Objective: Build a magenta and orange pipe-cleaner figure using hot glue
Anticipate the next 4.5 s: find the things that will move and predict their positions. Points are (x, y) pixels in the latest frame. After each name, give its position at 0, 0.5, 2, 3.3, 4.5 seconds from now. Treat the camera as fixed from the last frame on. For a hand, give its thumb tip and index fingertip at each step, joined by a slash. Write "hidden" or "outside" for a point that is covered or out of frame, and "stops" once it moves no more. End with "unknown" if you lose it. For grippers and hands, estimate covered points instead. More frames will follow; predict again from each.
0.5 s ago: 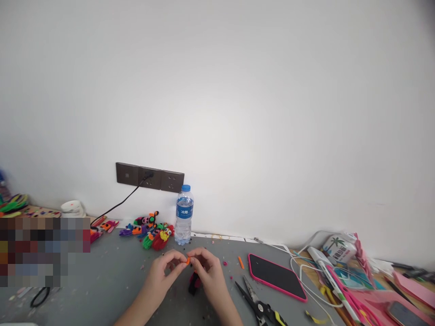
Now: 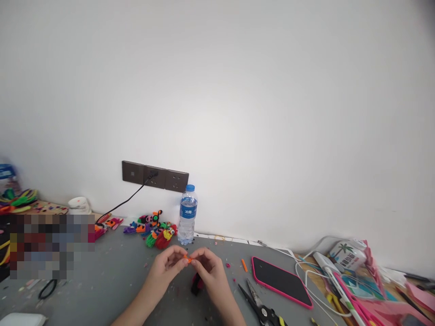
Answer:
short bent orange pipe-cleaner piece: (188, 259) (187, 258) (190, 259) (193, 271) outside
short straight orange pipe-cleaner piece: (245, 265) (245, 265) (245, 265) (240, 255) (236, 250)
left hand: (188, 256)/(188, 258) (188, 254)/(188, 253) (189, 254)/(188, 258) (193, 267)/(182, 272) (192, 264)/(191, 266)
right hand: (192, 257)/(190, 259) (190, 260)/(190, 262) (196, 262)/(193, 261) (238, 247)/(235, 244) (234, 250)/(232, 254)

